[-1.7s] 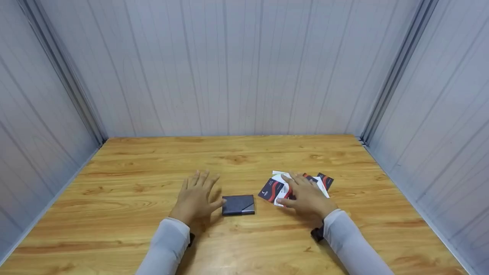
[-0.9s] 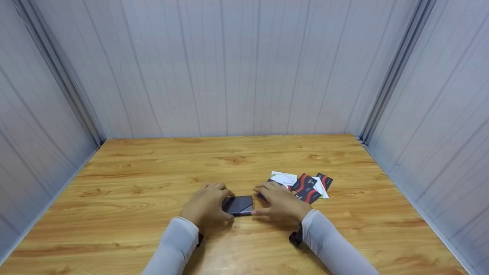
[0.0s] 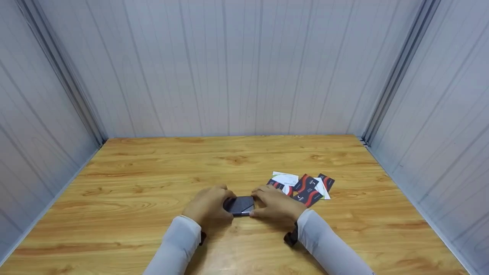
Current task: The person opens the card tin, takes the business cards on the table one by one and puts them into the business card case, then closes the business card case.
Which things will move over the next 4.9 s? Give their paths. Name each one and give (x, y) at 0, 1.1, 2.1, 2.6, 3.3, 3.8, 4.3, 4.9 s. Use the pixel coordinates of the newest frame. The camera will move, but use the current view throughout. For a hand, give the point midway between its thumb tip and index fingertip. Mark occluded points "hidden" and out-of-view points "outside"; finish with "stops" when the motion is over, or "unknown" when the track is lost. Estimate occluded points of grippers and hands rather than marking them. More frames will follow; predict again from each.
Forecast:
left hand: (231, 207) (230, 204) (222, 184) (229, 189) (227, 198) stops
right hand: (248, 202) (248, 204) (251, 203) (250, 202) (250, 202) (257, 191) (268, 187) (267, 189)

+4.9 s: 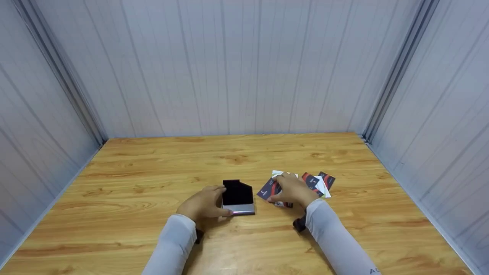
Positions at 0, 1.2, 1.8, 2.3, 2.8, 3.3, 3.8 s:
dark business card with red wave: (269, 189) (271, 187) (269, 183) (262, 180) (245, 186) (238, 191) (238, 194)
right hand: (267, 188) (271, 175) (273, 173) (265, 173) (250, 178) (244, 184) (244, 187)

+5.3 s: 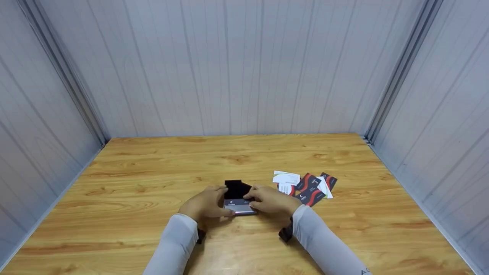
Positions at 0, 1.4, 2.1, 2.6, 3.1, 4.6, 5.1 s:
right hand: (244, 200) (279, 179) (298, 183) (304, 190) (305, 191) (309, 186) (314, 181)

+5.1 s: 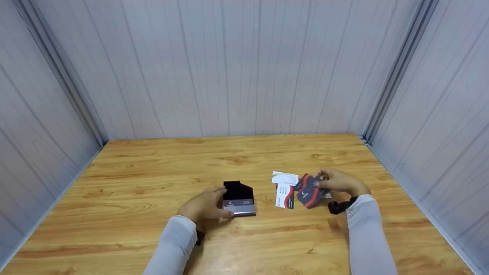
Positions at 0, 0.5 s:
dark business card with red wave: (312, 193) (302, 185)

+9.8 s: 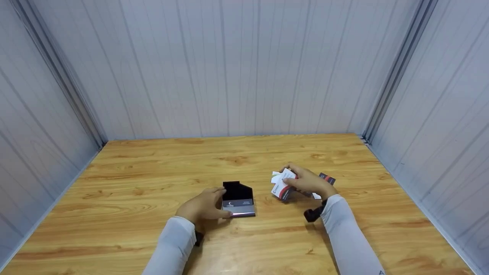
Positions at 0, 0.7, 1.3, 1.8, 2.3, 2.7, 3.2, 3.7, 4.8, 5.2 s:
white business card with red wave: (283, 185) (275, 186) (268, 184) (256, 181) (241, 188) (238, 193) (238, 198) (238, 201) stops
right hand: (279, 175) (275, 178) (268, 177) (260, 174) (248, 181) (245, 185) (243, 190) (244, 196) (244, 198) (251, 191)

